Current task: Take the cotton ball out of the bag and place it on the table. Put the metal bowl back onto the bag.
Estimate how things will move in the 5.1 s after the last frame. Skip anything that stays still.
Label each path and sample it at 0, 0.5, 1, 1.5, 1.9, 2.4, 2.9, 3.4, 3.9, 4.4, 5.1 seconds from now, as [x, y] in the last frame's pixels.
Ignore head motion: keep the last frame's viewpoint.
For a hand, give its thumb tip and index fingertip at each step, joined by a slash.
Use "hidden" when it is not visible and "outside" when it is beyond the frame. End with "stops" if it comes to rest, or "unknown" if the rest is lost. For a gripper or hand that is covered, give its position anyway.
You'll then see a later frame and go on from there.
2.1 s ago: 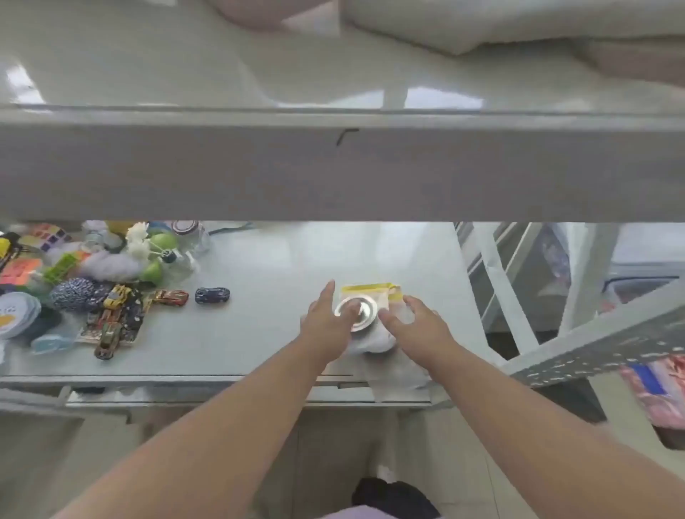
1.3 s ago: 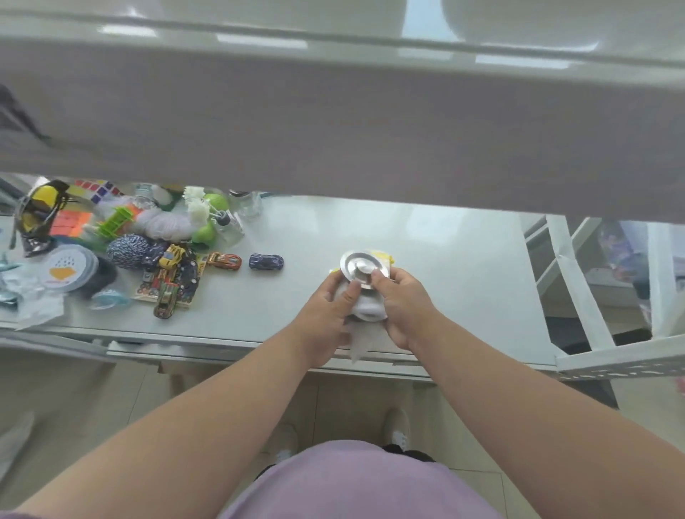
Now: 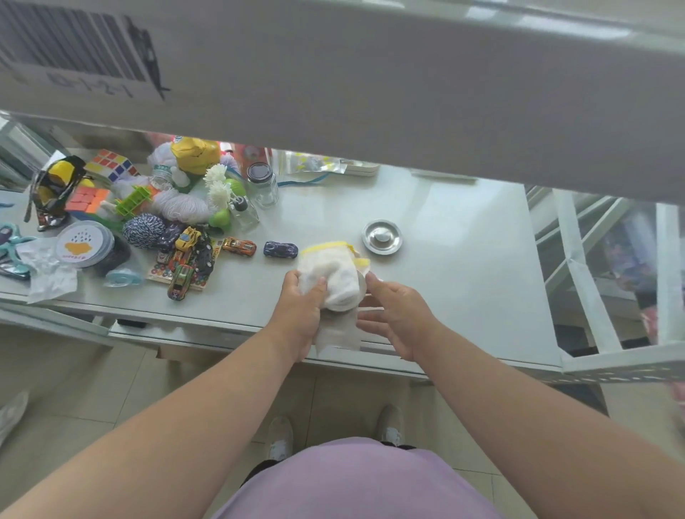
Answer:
small round metal bowl: hidden [360, 295] [382, 275] [379, 275] [379, 275] [379, 275] [377, 272] [383, 262] stops
small round metal bowl: hidden hidden hidden [325, 309] [379, 314] [379, 315] [379, 315] [376, 314] [377, 308] stops
white mesh bag with yellow trim: [333, 277] [330, 286] [300, 284] [304, 290] [291, 282] [290, 290] [304, 284] [307, 283] [328, 264] [404, 263] [434, 243]
left hand: [324, 276]/[317, 276] [320, 301]/[325, 292] [291, 296]/[288, 284] [293, 303]/[299, 297] [281, 293]/[273, 273] [278, 308]/[266, 289] [295, 298]/[280, 274] [294, 297]/[284, 274] [320, 278]/[322, 259] [403, 276]/[405, 268] [382, 286]/[375, 246]
right hand: [364, 277]/[355, 290] [365, 299]/[356, 297] [403, 286]/[402, 290] [338, 312]/[339, 317] [401, 319]/[404, 322] [372, 246]/[374, 230] [385, 286]/[381, 278] [379, 316]/[377, 294] [384, 286]/[382, 286] [422, 270]/[412, 274] [443, 257]/[448, 262]

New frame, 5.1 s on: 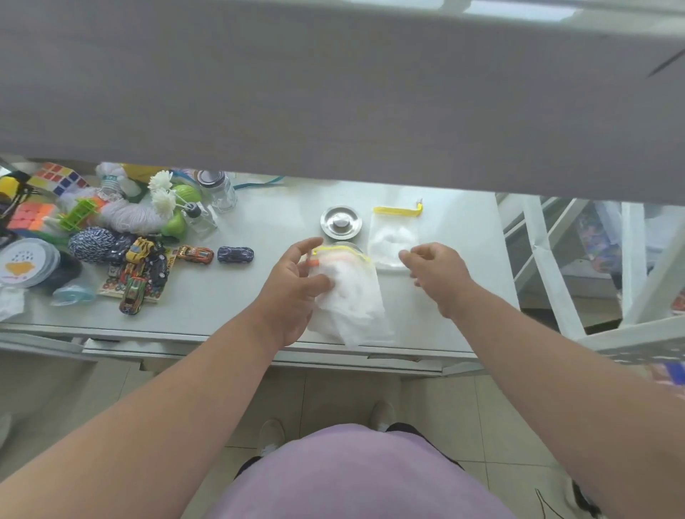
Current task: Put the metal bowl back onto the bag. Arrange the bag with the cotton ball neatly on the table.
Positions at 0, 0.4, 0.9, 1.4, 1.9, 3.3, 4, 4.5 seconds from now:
white mesh bag with yellow trim: [350, 287] [402, 272] [457, 231] [451, 242] stops
white mesh bag with orange trim: hidden [360, 297] [374, 292] [377, 301] [396, 312] hidden hidden [402, 309]
white mesh bag with pink trim: hidden hidden hidden hidden [320, 297] [472, 307] stops
left hand: [333, 287]/[328, 245] [374, 292]/[360, 247] [361, 289]/[356, 244] [377, 298]/[364, 252] [315, 283]/[300, 243] [332, 271]/[334, 244] [326, 272]/[328, 270] [315, 278]/[321, 260]
right hand: [401, 252]/[410, 257] [417, 276]/[420, 274] [479, 228]/[496, 203] [389, 300]/[398, 293] [417, 312]/[419, 302] [340, 258]/[342, 239] [344, 256]/[347, 251] [333, 282]/[332, 257]

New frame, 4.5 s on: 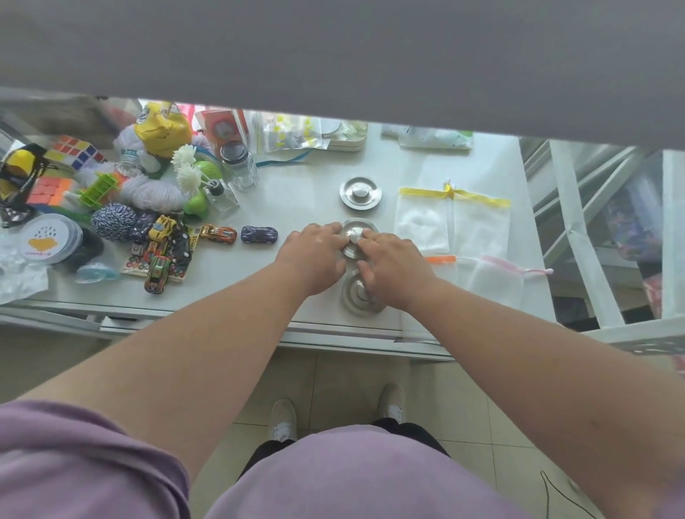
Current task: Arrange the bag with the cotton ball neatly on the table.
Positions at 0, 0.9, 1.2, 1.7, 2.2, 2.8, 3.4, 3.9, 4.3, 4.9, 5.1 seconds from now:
white mesh bag with pink trim: [500, 290] [500, 290] [500, 290] [500, 290] [500, 290] [537, 317] [513, 325] [500, 324] [519, 317] stops
left hand: [343, 260]/[347, 241] [338, 309]/[346, 290] [364, 295]/[357, 257] [442, 274]/[416, 250] [443, 265]/[415, 241] [488, 284]/[473, 257] [498, 280]/[479, 248] [495, 272]/[480, 236] [430, 304]/[432, 255] [429, 317]/[422, 271] [427, 317]/[420, 271]
right hand: [361, 264]/[359, 239] [370, 321]/[360, 288] [391, 304]/[391, 273] [439, 272]/[441, 248] [441, 266]/[441, 241] [497, 276]/[500, 271] [500, 263]/[503, 251] [499, 259]/[507, 242] [449, 312]/[455, 277] [439, 311]/[439, 275] [437, 311]/[437, 275]

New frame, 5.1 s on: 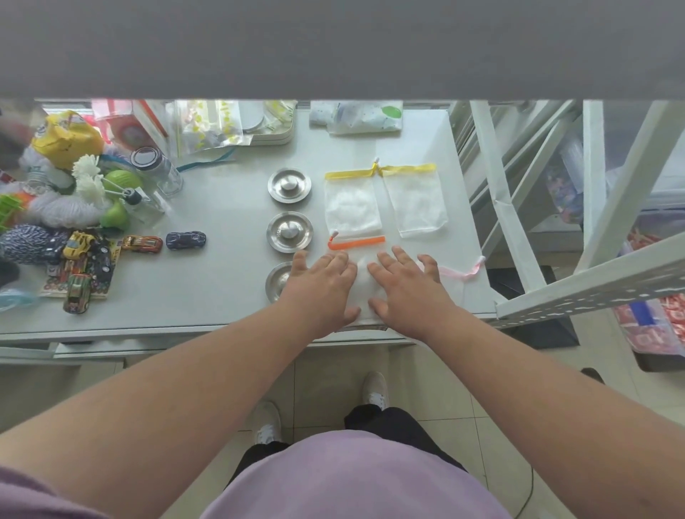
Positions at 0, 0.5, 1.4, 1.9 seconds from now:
white mesh bag with pink trim: [449, 291] [440, 295] [438, 278] [438, 278]
left hand: [360, 303]/[353, 258] [416, 315]/[418, 270] [407, 291]/[391, 247] [393, 297]/[380, 253]
right hand: [371, 296]/[371, 260] [432, 301]/[440, 268] [435, 289]/[434, 261] [421, 288]/[420, 258]

